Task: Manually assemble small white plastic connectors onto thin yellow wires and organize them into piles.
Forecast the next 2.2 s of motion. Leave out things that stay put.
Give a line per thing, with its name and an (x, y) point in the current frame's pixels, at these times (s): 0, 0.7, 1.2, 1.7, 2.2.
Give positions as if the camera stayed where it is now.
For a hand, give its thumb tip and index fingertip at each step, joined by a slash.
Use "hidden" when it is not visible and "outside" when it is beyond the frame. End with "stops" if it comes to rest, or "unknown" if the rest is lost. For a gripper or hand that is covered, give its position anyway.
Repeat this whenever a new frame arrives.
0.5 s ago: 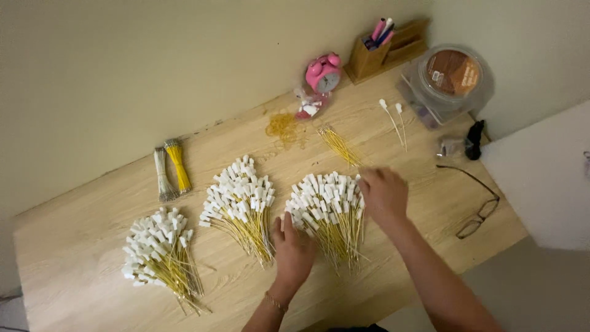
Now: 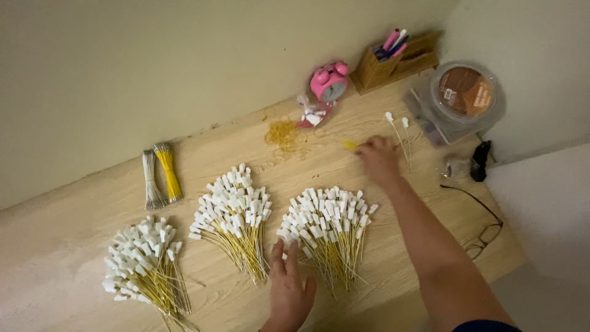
small bunch of loose yellow wires: (361, 148) (401, 135) stops
pile of yellow wires with white connectors: (329, 231) (329, 231) (340, 229) (333, 190) (337, 196)
left hand: (311, 275)/(296, 243) (311, 279)/(297, 249) (340, 264)/(330, 256) (302, 249)/(294, 229) (224, 303)/(204, 281)
right hand: (360, 157)/(359, 153) (399, 175)/(397, 166) (338, 247)/(369, 222) (337, 211)/(362, 190) (388, 202)/(388, 183)

